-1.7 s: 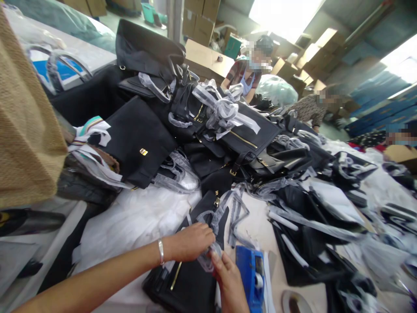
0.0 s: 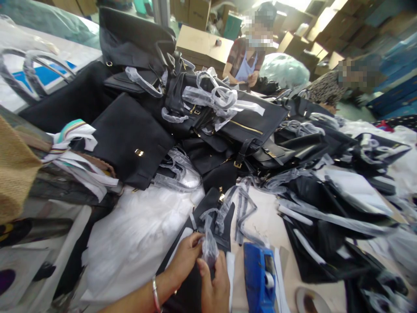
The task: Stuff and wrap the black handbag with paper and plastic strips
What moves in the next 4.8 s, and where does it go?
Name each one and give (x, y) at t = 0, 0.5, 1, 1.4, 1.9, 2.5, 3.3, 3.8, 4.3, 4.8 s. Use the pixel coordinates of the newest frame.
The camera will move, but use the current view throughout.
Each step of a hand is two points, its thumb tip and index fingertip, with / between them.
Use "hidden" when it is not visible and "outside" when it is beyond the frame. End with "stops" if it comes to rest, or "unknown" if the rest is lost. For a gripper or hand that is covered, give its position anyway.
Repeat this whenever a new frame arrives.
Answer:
plastic-wrapped handbag strap: (209, 244) (208, 250) (205, 247) (207, 241) (210, 235) (207, 235) (206, 233) (207, 233) (204, 233) (202, 236)
white wrapping paper strip: (182, 241) (182, 241) (182, 241) (182, 241) (182, 241) (182, 241) (182, 241) (182, 241) (182, 241) (189, 236)
left hand: (207, 242)/(210, 240) (207, 249)/(197, 256) (206, 247)/(209, 256) (208, 243)/(208, 253) (202, 251)/(207, 237) (201, 244)/(204, 240) (207, 236)/(204, 243) (204, 244)/(207, 244) (199, 245)/(206, 240) (185, 240)/(186, 239)
right hand: (203, 260)/(205, 251) (196, 273)/(204, 259) (196, 269)/(199, 263) (207, 266)/(203, 258) (212, 244)/(202, 244) (206, 250)/(200, 246) (205, 254)/(202, 247) (208, 235)/(205, 250) (202, 239)/(198, 244) (203, 237)/(199, 248)

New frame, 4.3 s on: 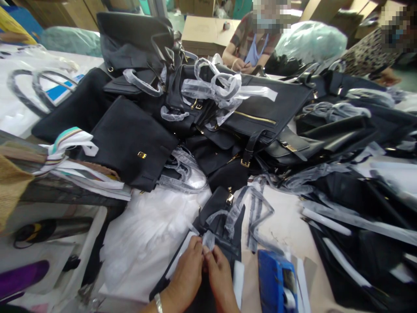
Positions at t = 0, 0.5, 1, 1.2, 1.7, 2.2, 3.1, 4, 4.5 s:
plastic-wrapped handbag strap: (208, 241) (206, 245) (203, 246) (205, 243) (203, 244) (204, 243) (203, 243) (204, 247) (202, 248)
white wrapping paper strip: (181, 253) (190, 245) (183, 260) (185, 268) (195, 263) (198, 261) (204, 257) (208, 261) (207, 265)
left hand: (202, 254)/(210, 248) (186, 248)/(189, 246) (185, 255)/(185, 249) (193, 262)/(191, 252) (197, 256)/(196, 250) (199, 251)/(200, 241) (200, 247)/(199, 239) (202, 248)/(202, 243) (203, 249)/(204, 248)
right hand: (205, 248)/(202, 252) (206, 247)/(203, 257) (202, 248)/(197, 257) (201, 249)/(197, 255) (198, 253)/(195, 254) (200, 253)/(196, 250) (200, 248)/(195, 249) (207, 256)/(206, 245) (205, 253)/(202, 243)

